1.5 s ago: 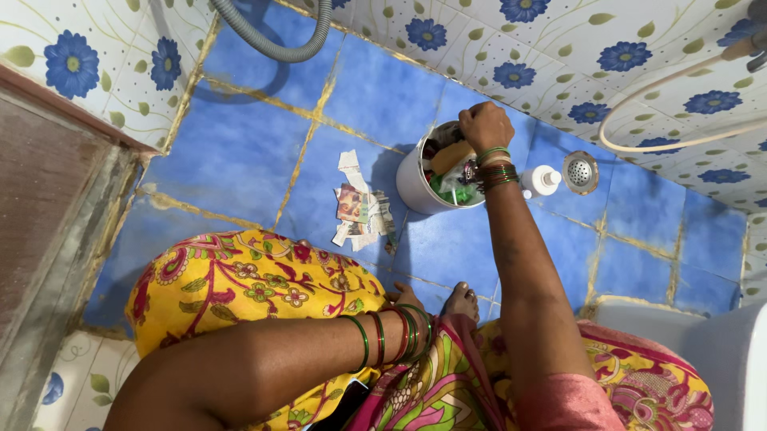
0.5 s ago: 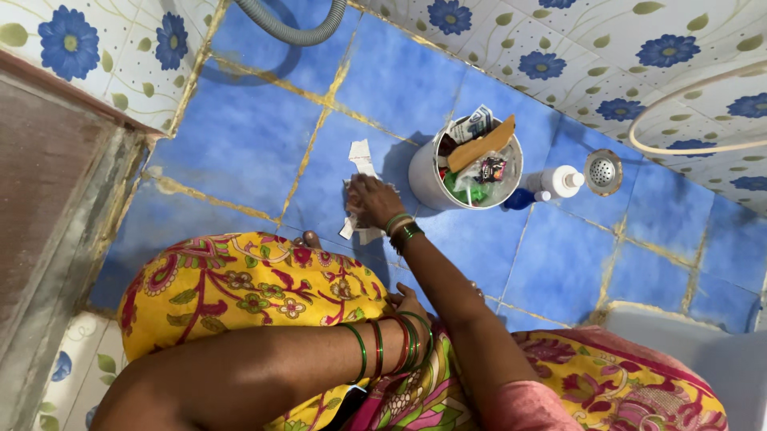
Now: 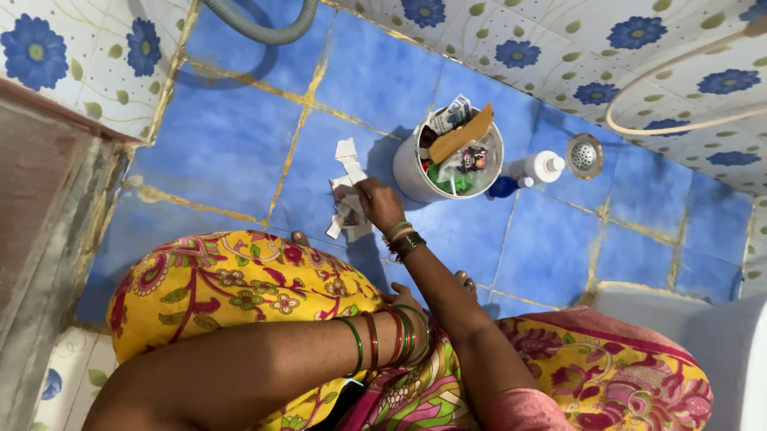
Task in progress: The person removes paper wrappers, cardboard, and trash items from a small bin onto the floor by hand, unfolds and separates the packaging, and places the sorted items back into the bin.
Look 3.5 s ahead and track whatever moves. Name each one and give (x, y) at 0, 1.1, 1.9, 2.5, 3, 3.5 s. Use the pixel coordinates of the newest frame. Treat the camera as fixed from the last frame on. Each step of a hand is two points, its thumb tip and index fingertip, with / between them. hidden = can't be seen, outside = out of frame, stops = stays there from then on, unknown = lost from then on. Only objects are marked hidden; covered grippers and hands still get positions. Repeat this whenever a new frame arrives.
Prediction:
pink printed paper scrap: (363, 195) (448, 115) (447, 114) hidden hidden hidden
left hand: (403, 349)/(402, 324) (476, 253)/(489, 263) (474, 251)/(479, 263) (475, 251)/(479, 266) (408, 333)/(409, 310) (396, 346)/(395, 319)
right hand: (360, 192)/(356, 187) (465, 103)/(460, 101) (463, 117)/(459, 109) (449, 135)/(446, 123) (399, 145)/(392, 136) (365, 213)/(350, 188)

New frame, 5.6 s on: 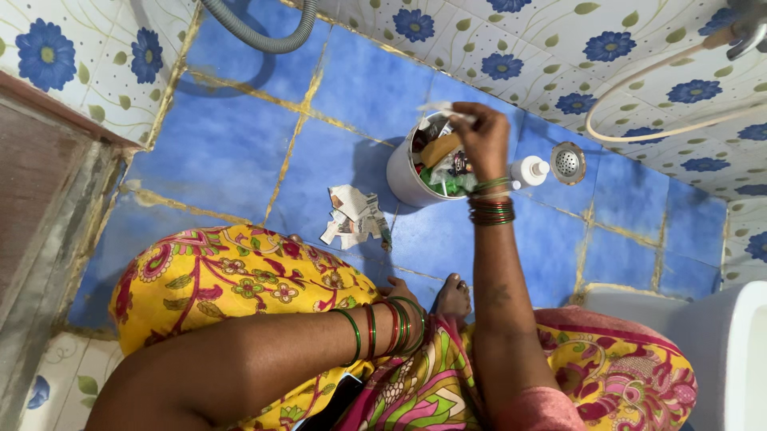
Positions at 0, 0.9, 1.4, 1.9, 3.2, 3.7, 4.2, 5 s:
wide white paper scrap: (348, 200) (348, 200) (348, 200) (348, 200) (345, 198) (342, 201) (430, 121) (444, 125)
left hand: (444, 259)/(455, 266) (464, 252)/(471, 266) (398, 339)/(398, 316) (389, 339)/(391, 315) (398, 340)/(394, 320) (394, 341)/(392, 317) (392, 337)/(397, 310) (386, 338)/(387, 312)
right hand: (451, 118)/(453, 108) (445, 115)/(447, 113) (463, 100)/(464, 105) (432, 123)/(444, 134) (354, 225)/(355, 208) (349, 195)/(349, 191) (443, 113)/(441, 109) (450, 126)/(450, 125)

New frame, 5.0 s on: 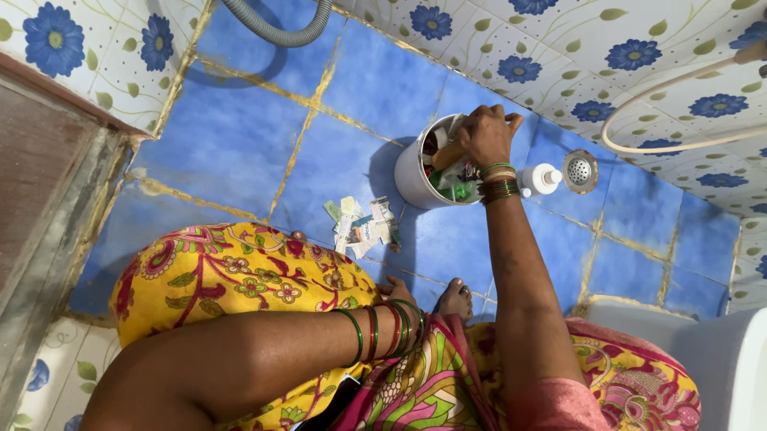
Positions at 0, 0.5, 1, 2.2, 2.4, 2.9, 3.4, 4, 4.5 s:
wide white paper scrap: (458, 129) (443, 134) (443, 134) hidden hidden hidden hidden hidden hidden
long newspaper strip: (346, 224) (346, 224) (344, 231) (409, 132) (462, 118) (448, 128) (435, 134) (454, 128) (448, 115)
right hand: (464, 131)/(463, 129) (452, 133)/(447, 124) (350, 227)/(341, 199) (429, 134)/(427, 124) (476, 113)/(475, 109) (461, 124)/(461, 120) (453, 128)/(444, 127) (472, 120)/(465, 118) (400, 169)/(392, 154)

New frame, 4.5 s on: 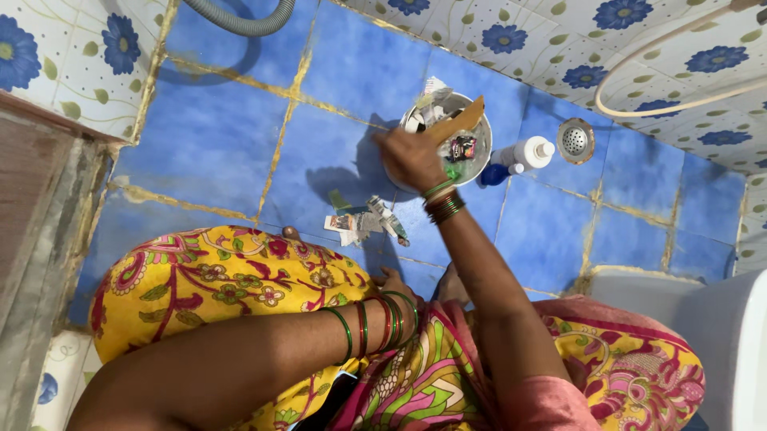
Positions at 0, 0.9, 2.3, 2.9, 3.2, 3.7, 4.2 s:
narrow green-printed wrapper strip: (388, 220) (376, 187) (438, 93) stops
cream paper strip: (370, 221) (370, 221) (370, 221) (366, 211) (360, 206) (402, 108) (454, 102)
right hand: (384, 151)/(374, 136) (375, 201)/(368, 188) (372, 152)/(367, 142) (378, 209)/(371, 196) (378, 211)/(373, 203) (395, 121)/(402, 116) (463, 109)/(480, 106)

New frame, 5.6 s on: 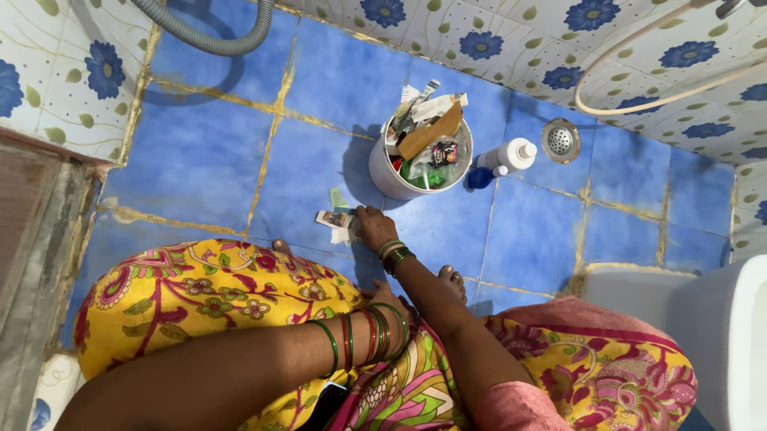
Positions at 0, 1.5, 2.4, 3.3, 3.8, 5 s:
small white trash bin: (421, 151) (421, 151) (421, 151) (421, 154) (453, 197) (453, 197)
cream paper strip: (437, 107) (437, 107) (437, 107) (437, 107) (437, 107) (406, 153)
paper scrap with red picture: (334, 219) (400, 153) (354, 166) stops
left hand: (386, 342)/(386, 325) (418, 113)/(392, 72) (372, 125)/(344, 104) (373, 145)/(351, 119) (374, 163)/(350, 135) (354, 174)/(345, 142)
right hand: (359, 232)/(358, 214) (402, 156)/(405, 150) (341, 238)/(341, 220) (458, 167)/(472, 154) (497, 214)/(503, 206) (429, 125)/(427, 125)

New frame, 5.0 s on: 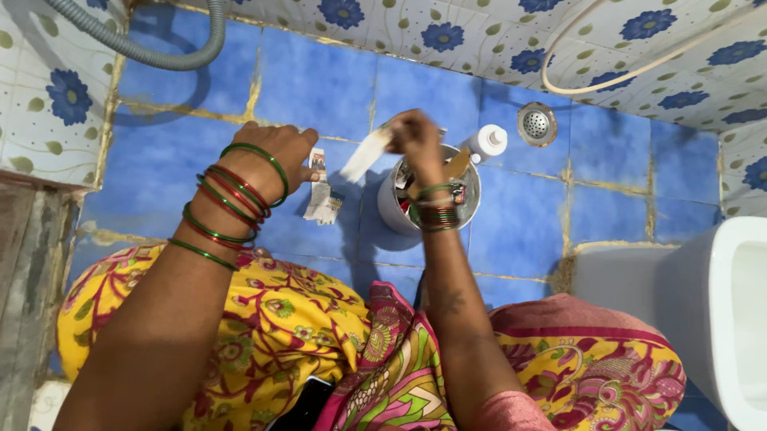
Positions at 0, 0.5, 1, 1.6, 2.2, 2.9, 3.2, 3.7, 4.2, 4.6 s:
narrow green-printed wrapper strip: (385, 90) (385, 90) hidden hidden hidden hidden hidden (407, 107) (373, 135) (367, 133)
cream paper strip: (368, 152) (311, 205) (305, 205) (305, 205) hidden hidden hidden hidden hidden hidden
white paper wrapper piece: hidden hidden (422, 147) (428, 145) (359, 151) (309, 203) (309, 203) (309, 203) hidden hidden
pale yellowish paper scrap: hidden hidden hidden hidden (427, 138) (430, 141) (431, 143) (377, 118) (333, 178) (315, 193)
right hand: (394, 122)/(394, 122) (332, 194)/(326, 184) (427, 129)/(426, 109) (433, 147)/(435, 138) (374, 146)/(382, 119) (384, 136)/(383, 120) (436, 144)/(441, 123) (391, 118)/(393, 109) (337, 185)/(340, 171) (382, 141)/(383, 132)

